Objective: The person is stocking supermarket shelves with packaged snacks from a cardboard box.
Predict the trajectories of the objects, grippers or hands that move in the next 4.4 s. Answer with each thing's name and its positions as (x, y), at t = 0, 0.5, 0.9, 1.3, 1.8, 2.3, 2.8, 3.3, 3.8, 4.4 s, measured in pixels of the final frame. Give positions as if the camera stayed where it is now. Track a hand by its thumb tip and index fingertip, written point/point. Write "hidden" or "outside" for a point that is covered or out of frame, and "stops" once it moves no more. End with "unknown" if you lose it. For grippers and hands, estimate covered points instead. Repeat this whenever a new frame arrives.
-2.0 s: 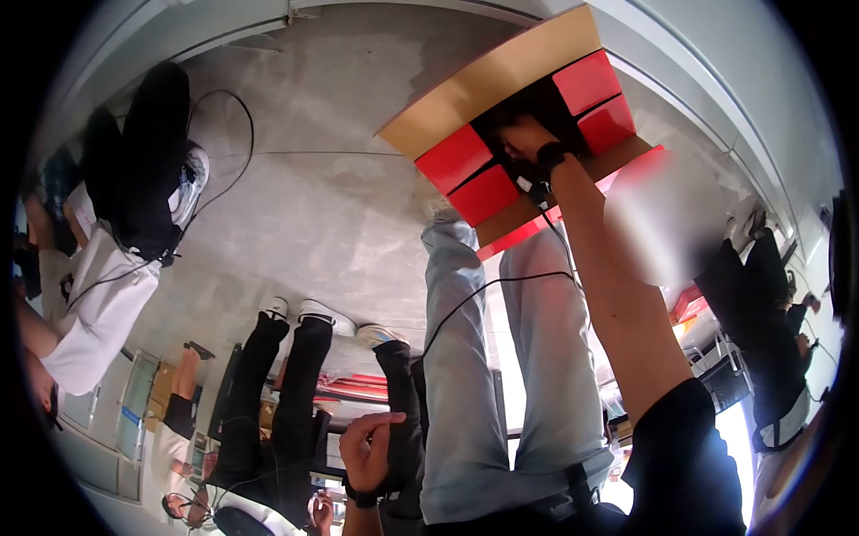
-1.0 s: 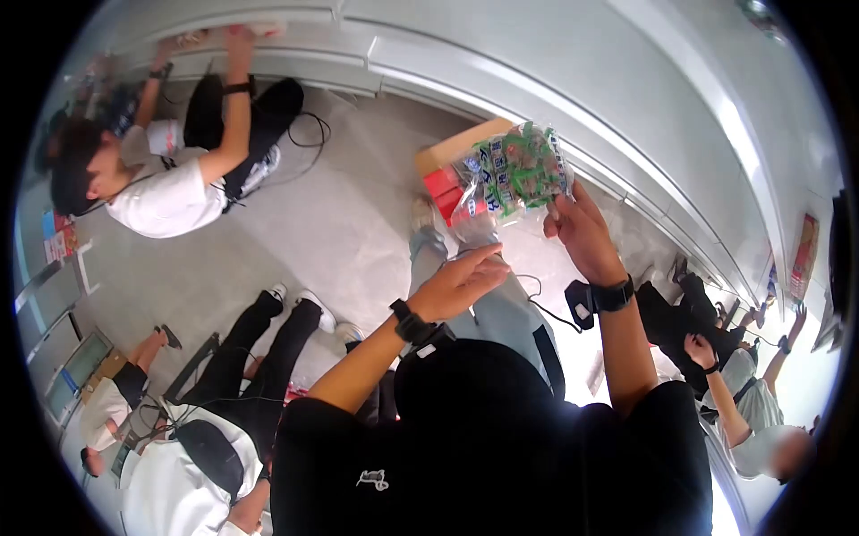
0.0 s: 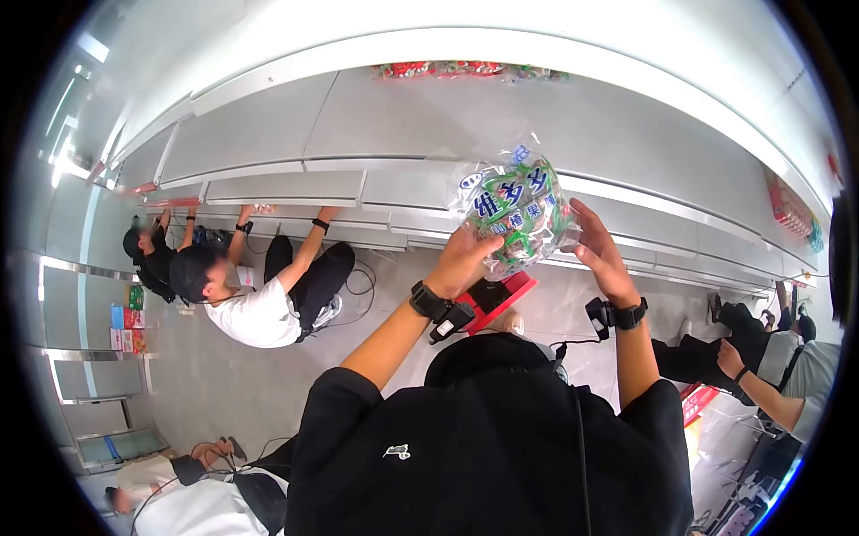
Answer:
green candy bag with blue lettering: (513, 212) (572, 196) (630, 109) (609, 84) (606, 88) (609, 86) (592, 81) (606, 82) (614, 76) (614, 76)
left hand: (502, 238)/(503, 207) (538, 217)/(536, 187) (477, 259)/(482, 242) (450, 295)/(455, 286) (434, 311)/(438, 303) (435, 321)/(438, 312) (442, 320)/(446, 312) (444, 317)/(449, 311) (451, 321)/(455, 312) (437, 339)/(442, 333)
right hand: (576, 248)/(577, 202) (593, 222)/(589, 195) (650, 114)/(645, 108) (633, 76)/(629, 71) (630, 104)/(626, 82) (639, 80)/(643, 75) (607, 90)/(617, 74) (615, 90)/(625, 78) (600, 251)/(590, 238) (493, 323)/(491, 322)

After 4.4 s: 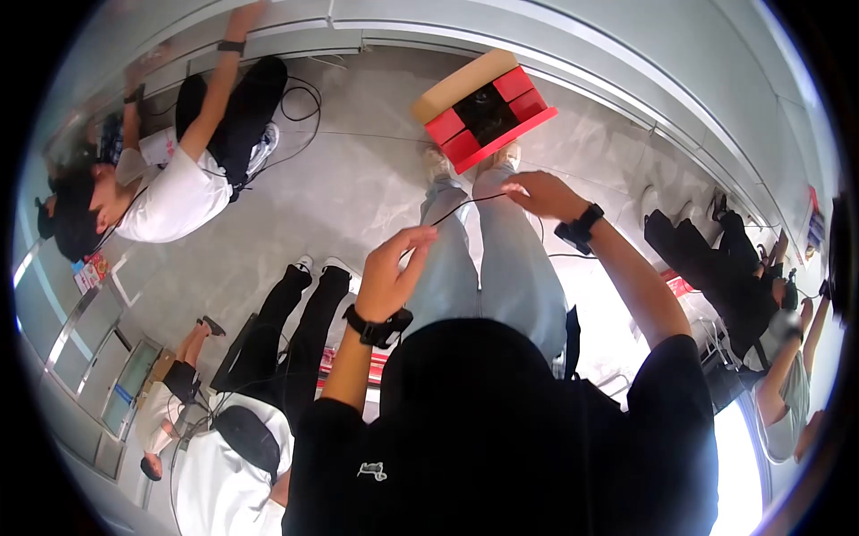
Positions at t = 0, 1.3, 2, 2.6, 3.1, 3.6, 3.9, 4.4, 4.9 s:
clear and white hawthorn snack bag: hidden hidden hidden (475, 115) (473, 106) (442, 139) (490, 168) hidden hidden
left hand: (422, 247)/(430, 233) (411, 240)/(415, 228) (409, 242)/(413, 231) (408, 245)/(412, 235) (426, 210)/(432, 196) (444, 158)/(467, 154) (491, 172)/(504, 132) (744, 402)/(808, 214) (795, 223)/(783, 69)
right hand: (513, 194)/(507, 188) (483, 124)/(483, 120) (488, 130)/(486, 130) (483, 122)/(483, 123) (501, 115)/(500, 117) (495, 190)/(490, 176) (530, 303)/(519, 288) unknown

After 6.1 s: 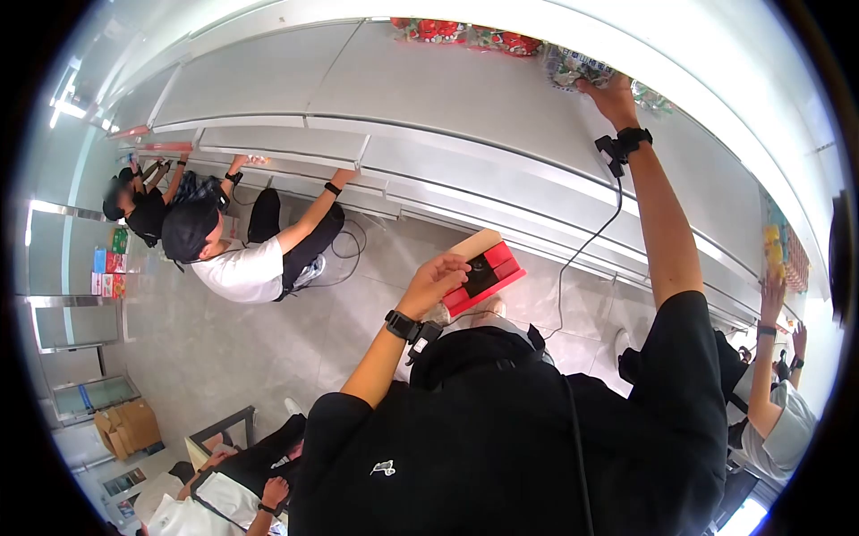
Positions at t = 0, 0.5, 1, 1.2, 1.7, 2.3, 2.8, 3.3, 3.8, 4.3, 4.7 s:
left hand: (461, 276)/(465, 262) (462, 278)/(465, 264) (467, 281)/(470, 268) (465, 281)/(470, 270) (461, 286)/(466, 273) (440, 317)/(443, 308) (428, 330)/(431, 324) (420, 332)/(419, 331) (418, 334)/(418, 332) (408, 340)/(406, 345) (410, 342)/(409, 346)
right hand: (579, 86)/(607, 72) (580, 100)/(613, 77) (572, 89)/(614, 73) (575, 92)/(613, 72) (591, 164)/(583, 151) (483, 304)/(480, 304) (478, 281)/(477, 281) (456, 281)/(459, 278) (452, 286)/(452, 288) (476, 272)/(476, 261) unknown

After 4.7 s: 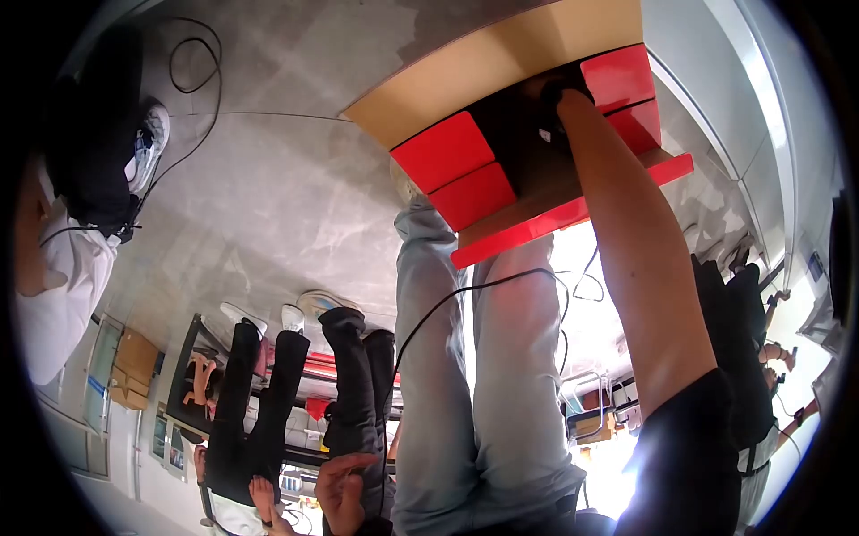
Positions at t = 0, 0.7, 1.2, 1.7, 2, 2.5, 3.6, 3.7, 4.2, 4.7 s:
green candy bag with blue lettering: hidden hidden hidden (509, 143) (656, 425) hidden hidden hidden hidden hidden
left hand: (354, 477)/(355, 460) (345, 480)/(346, 462) (347, 478)/(347, 460) (379, 517)/(375, 497) outside unknown

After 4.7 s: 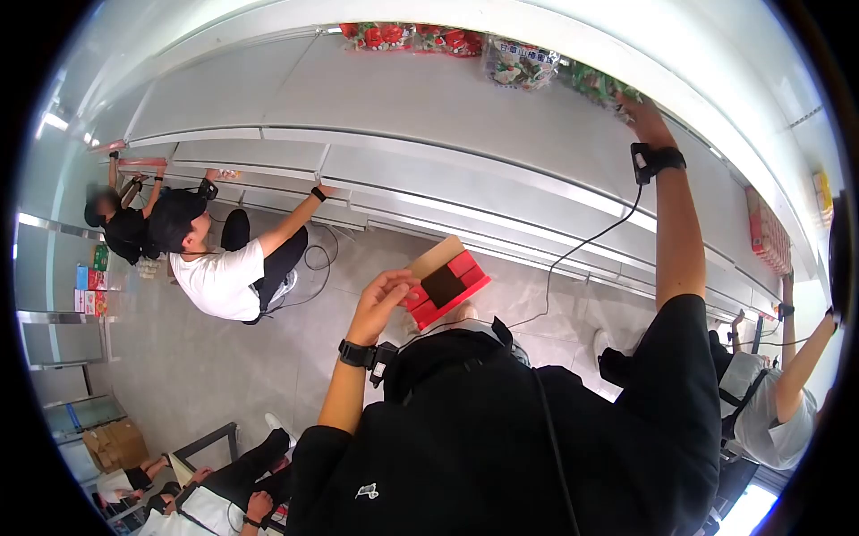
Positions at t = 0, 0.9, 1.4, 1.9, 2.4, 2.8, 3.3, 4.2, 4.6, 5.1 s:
clear and white hawthorn snack bag: (519, 64) (519, 64) (519, 64) (519, 64) (519, 64) (528, 57) (555, 87) (480, 249) stops
green candy bag with blue lettering: (604, 88) (599, 88) (594, 89) stops
left hand: (404, 286)/(410, 274) (401, 291)/(407, 279) (400, 291)/(406, 279) (403, 294)/(410, 282) (395, 291)/(401, 280) (386, 293)/(391, 282) (387, 292)/(394, 281) (413, 293)/(417, 288) (387, 302)/(391, 299) (371, 324)/(374, 320)
right hand: (619, 100)/(621, 89) (608, 114)/(622, 98) (609, 103)/(624, 90) (604, 100)/(618, 89) (592, 78)/(601, 63) (547, 35)/(559, 18) (548, 122)/(553, 88) (553, 245)/(548, 246) (499, 293)/(499, 289) (481, 262)/(490, 254)

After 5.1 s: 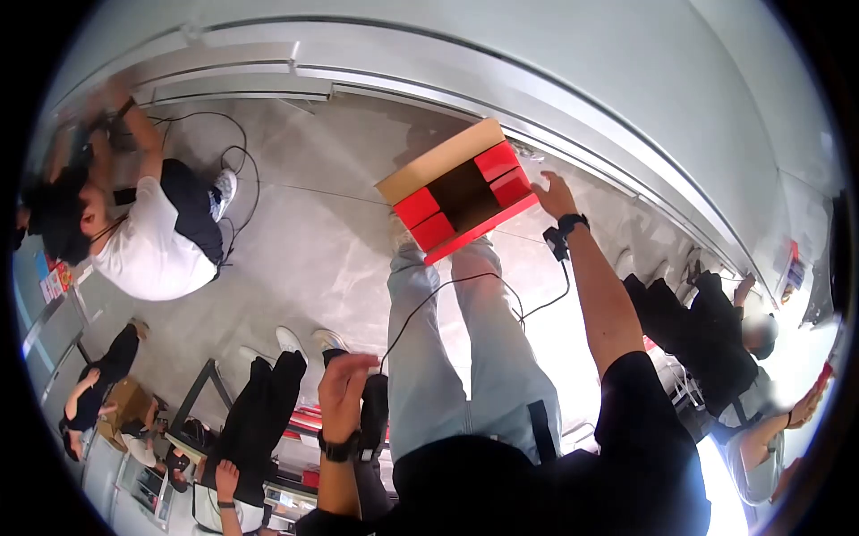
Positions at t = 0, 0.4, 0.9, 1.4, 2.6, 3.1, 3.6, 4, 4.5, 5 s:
left hand: (363, 371)/(367, 359) (353, 347)/(347, 335) (331, 317)/(322, 308) (337, 300)/(326, 295) unknown
right hand: (532, 185)/(544, 172) (544, 181)/(548, 171) (533, 175)/(534, 150) (535, 178)/(535, 172) (688, 512)/(719, 480) unknown

